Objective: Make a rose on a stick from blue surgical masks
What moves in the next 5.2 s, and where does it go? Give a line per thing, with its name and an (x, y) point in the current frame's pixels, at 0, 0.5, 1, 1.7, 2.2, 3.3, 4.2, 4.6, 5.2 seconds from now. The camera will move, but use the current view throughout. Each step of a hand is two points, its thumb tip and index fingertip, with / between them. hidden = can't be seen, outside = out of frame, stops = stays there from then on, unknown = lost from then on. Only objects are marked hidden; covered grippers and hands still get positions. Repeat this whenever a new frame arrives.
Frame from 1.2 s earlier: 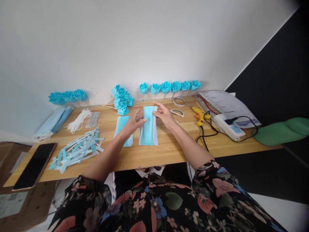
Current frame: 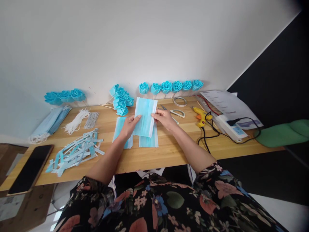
blue surgical mask without ear loops: (145, 117) (145, 118) (146, 124) (146, 125) (148, 128) stops
left hand: (142, 115)/(141, 121) (138, 113)/(138, 121) (142, 115)/(141, 120) (139, 114)/(138, 119) (148, 120)/(148, 119) (147, 120)/(146, 119) (146, 119)/(146, 120) (144, 118)/(144, 120) (146, 120)/(146, 118)

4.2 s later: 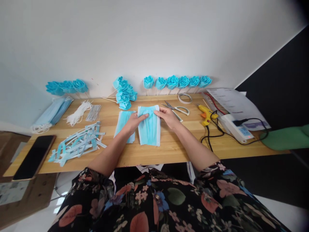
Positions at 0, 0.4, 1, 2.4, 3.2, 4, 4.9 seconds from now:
right hand: (153, 112)/(154, 114) (157, 108)/(161, 113) (152, 112)/(154, 115) (151, 114)/(153, 115) (151, 115)/(154, 116) (151, 117)/(151, 115) (150, 118)/(149, 115)

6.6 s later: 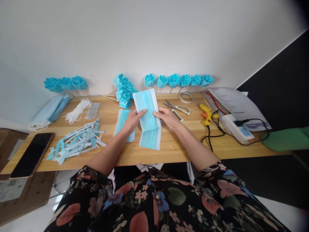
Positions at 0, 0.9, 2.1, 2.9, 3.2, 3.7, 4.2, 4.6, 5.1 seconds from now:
blue surgical mask without ear loops: (147, 110) (149, 106) (151, 112) (156, 114) (148, 119) (137, 108) (143, 116) (146, 111) (147, 112)
left hand: (147, 109)/(148, 110) (143, 106)/(140, 113) (152, 119)/(152, 114) (156, 124)/(157, 117) (149, 112)/(149, 111) (132, 101)/(132, 99) (139, 104)/(139, 104) (150, 113)/(149, 110) (149, 112)/(148, 111)
right hand: (151, 114)/(152, 113) (158, 105)/(161, 109) (157, 106)/(156, 110) (162, 102)/(162, 106) (152, 113)/(151, 113) (147, 123)/(147, 115) (149, 115)/(149, 115) (153, 110)/(155, 114) (153, 110)/(157, 113)

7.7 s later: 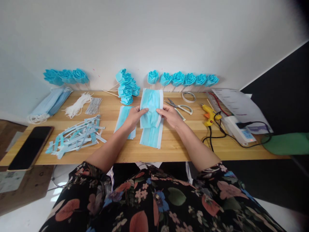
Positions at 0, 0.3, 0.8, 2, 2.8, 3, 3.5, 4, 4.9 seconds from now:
blue surgical mask without ear loops: (152, 108) (151, 110) (152, 110) (154, 107) (154, 106) (155, 106) (149, 99) stops
left hand: (151, 109)/(149, 109) (152, 110)/(151, 110) (152, 108)/(151, 111) (151, 109)/(148, 111) (152, 109)/(152, 114) (156, 114)/(152, 115) (150, 107)/(148, 107) (152, 110)/(148, 110) (152, 111)/(149, 112)

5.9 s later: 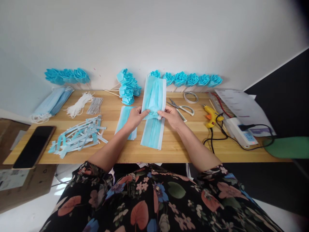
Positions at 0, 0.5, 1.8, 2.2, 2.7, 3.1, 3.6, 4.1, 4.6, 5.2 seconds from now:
blue surgical mask without ear loops: (154, 98) (154, 98) (156, 101) (154, 103) (161, 103) (156, 100) (156, 99) (155, 100) (138, 102) (132, 98)
left hand: (151, 110)/(148, 113) (153, 111)/(148, 114) (152, 110)/(151, 111) (155, 114)/(152, 108) (153, 113)/(150, 109) (142, 101)/(142, 99) (150, 108)/(145, 100) (146, 108)/(151, 101) (146, 105)/(146, 110) (140, 100)/(141, 104)
right hand: (156, 112)/(158, 112) (156, 113)/(157, 113) (155, 115)/(154, 112) (154, 114)/(154, 114) (167, 102)/(168, 104) (173, 97)/(172, 101) (175, 96)/(172, 100) (168, 100)/(168, 102) (166, 105)/(165, 99) (180, 113)/(181, 107)

